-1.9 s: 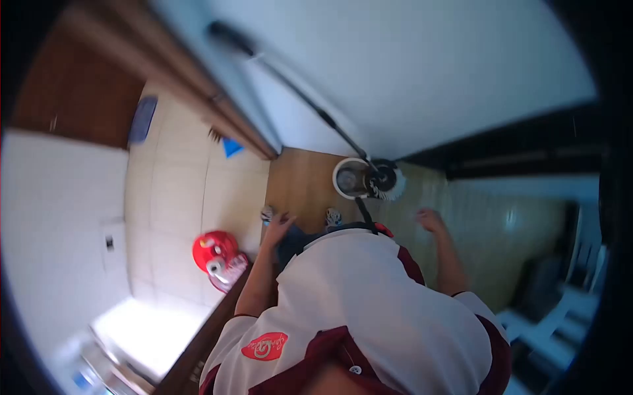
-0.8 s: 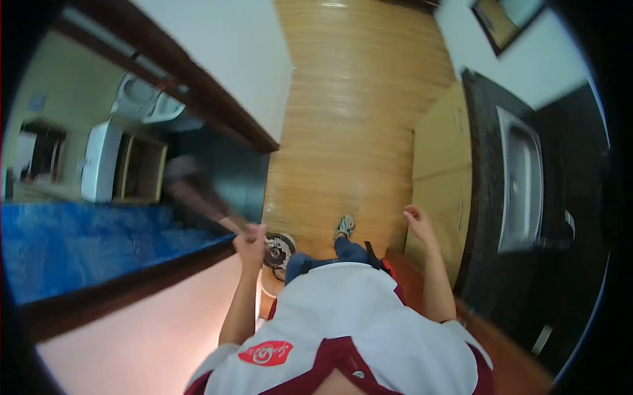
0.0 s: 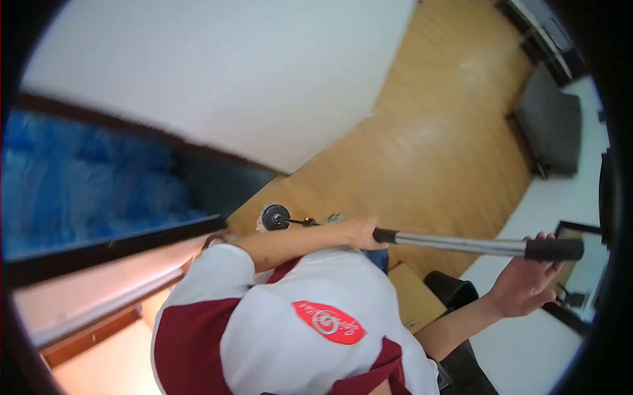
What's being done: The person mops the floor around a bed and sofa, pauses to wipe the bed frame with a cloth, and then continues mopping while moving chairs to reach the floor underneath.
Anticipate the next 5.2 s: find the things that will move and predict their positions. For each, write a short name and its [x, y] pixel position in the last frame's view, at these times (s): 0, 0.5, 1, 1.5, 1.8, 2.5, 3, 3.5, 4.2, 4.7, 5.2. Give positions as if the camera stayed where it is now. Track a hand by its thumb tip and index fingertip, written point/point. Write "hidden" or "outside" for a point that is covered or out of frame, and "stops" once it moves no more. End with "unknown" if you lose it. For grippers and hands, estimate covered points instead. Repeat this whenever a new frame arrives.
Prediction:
spin mop with metal handle: [381, 235] [530, 93] [533, 54] [535, 36] [526, 15] hidden hidden hidden hidden hidden hidden
left hand: [381, 246]/[373, 242] [517, 140]/[520, 133] [505, 86]/[503, 85] [518, 50]/[514, 48] [505, 29]/[503, 27] [518, 3]/[516, 4] outside outside outside outside outside

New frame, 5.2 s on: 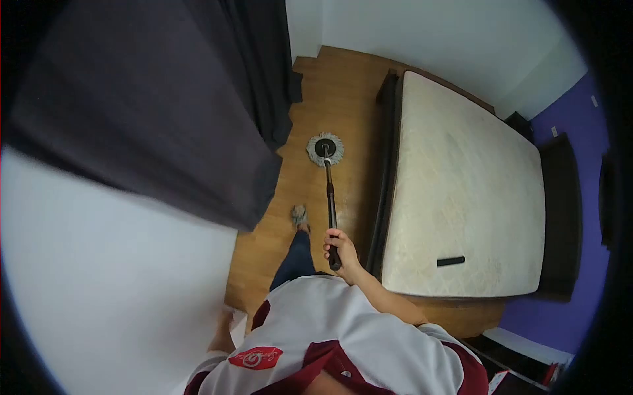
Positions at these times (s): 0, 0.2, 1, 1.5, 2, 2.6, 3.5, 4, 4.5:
spin mop with metal handle: [330, 190] [327, 114] [380, 7] [428, 43] [419, 62] [396, 73] [472, 94] [443, 72] [485, 105]
left hand: [234, 309]/[234, 308] [243, 270]/[242, 273] [285, 61]/[281, 64] [320, 17]/[317, 21] [359, 21]/[359, 23] [374, 39]/[373, 40] [454, 85]/[460, 89] [432, 59]/[430, 62] [473, 108]/[474, 112]
right hand: [327, 238]/[329, 231] [328, 155]/[330, 151] [381, 18]/[382, 20] [413, 43]/[415, 48] [409, 62]/[410, 65] [357, 41]/[354, 45] [454, 87]/[456, 93] [446, 35]/[444, 37] [475, 81]/[476, 87]

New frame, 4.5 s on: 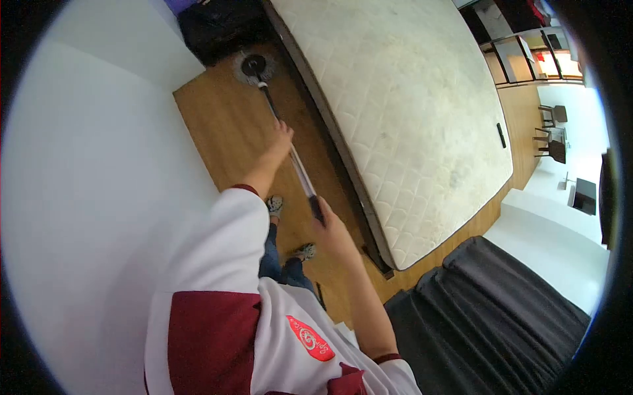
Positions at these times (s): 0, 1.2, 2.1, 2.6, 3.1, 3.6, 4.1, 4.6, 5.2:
spin mop with metal handle: [278, 118] [231, 163] [318, 313] [224, 227] [346, 320] [381, 360] [382, 344] [400, 331] [397, 325]
left hand: [288, 143]/[290, 134] [261, 181]/[260, 169] [338, 332]/[340, 326] [293, 343]/[285, 336] [372, 319]/[368, 313] [404, 343]/[397, 341] [399, 320]/[395, 318] [415, 303]/[410, 304] [408, 296]/[403, 295]
right hand: [319, 225]/[326, 204] [281, 229]/[283, 210] [360, 369]/[362, 359] [264, 246]/[264, 230] [413, 332]/[406, 321] [439, 365]/[424, 363] [447, 350]/[437, 349] [474, 342]/[457, 343] [463, 335]/[452, 335]

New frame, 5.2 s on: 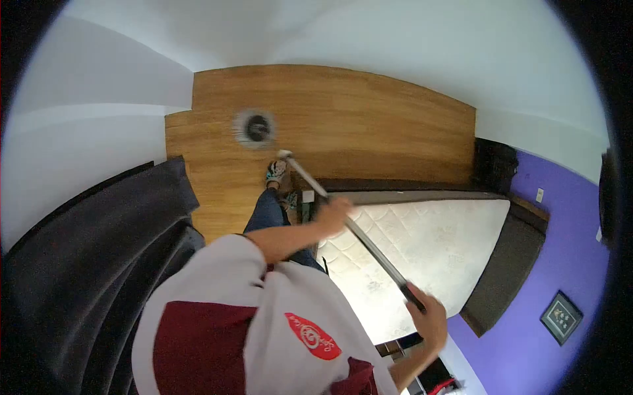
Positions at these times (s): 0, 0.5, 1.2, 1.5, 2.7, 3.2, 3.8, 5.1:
spin mop with metal handle: [324, 196] [357, 209] [387, 234] [357, 245] [226, 328] [298, 348] [230, 345] [283, 394]
left hand: [344, 219]/[350, 211] [373, 240]/[372, 232] [405, 246]/[408, 240] [387, 255]/[385, 244] [254, 310]/[251, 306] [320, 340]/[324, 336] [248, 338]/[251, 334] outside
right hand: [407, 305]/[409, 285] [419, 334]/[428, 308] [433, 337]/[445, 322] [418, 347]/[427, 330] outside/[287, 386] outside outside/[271, 394] outside

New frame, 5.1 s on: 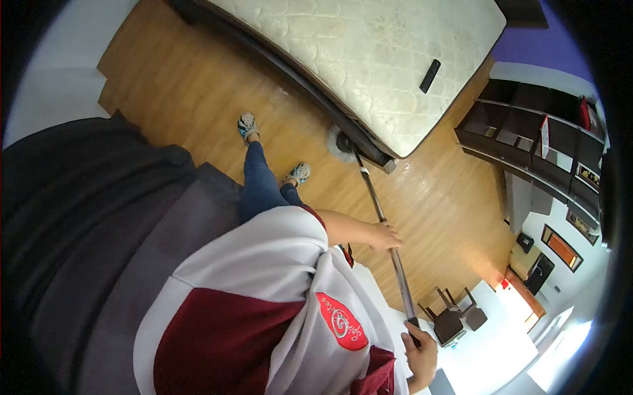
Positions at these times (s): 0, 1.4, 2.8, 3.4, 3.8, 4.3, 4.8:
spin mop with metal handle: [382, 219] [384, 232] [223, 74] [368, 216] [367, 130] [417, 87] [433, 110]
left hand: [385, 251]/[389, 245] [369, 253]/[372, 246] [224, 120]/[223, 97] [345, 152]/[319, 141] [350, 36]/[328, 34] [386, 32]/[361, 17] [402, 206]/[399, 201]
right hand: [406, 336]/[408, 324] [412, 340]/[423, 331] [266, 162]/[260, 152] [416, 300]/[424, 288] [393, 309]/[395, 303] [372, 315]/[368, 314] [359, 314]/[355, 311]

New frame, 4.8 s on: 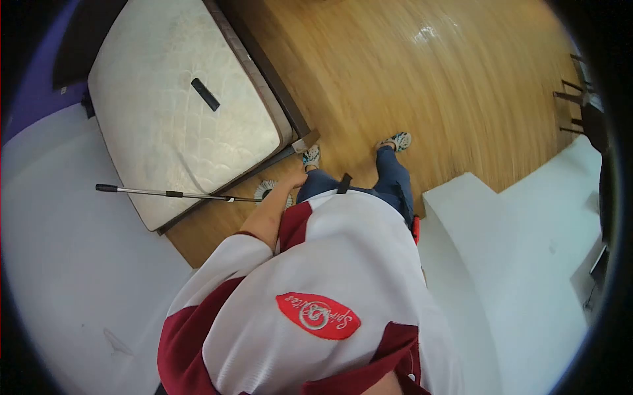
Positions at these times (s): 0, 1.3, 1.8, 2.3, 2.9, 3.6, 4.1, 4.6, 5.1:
right hand: [409, 268]/[407, 265] [550, 126]/[546, 131] unknown

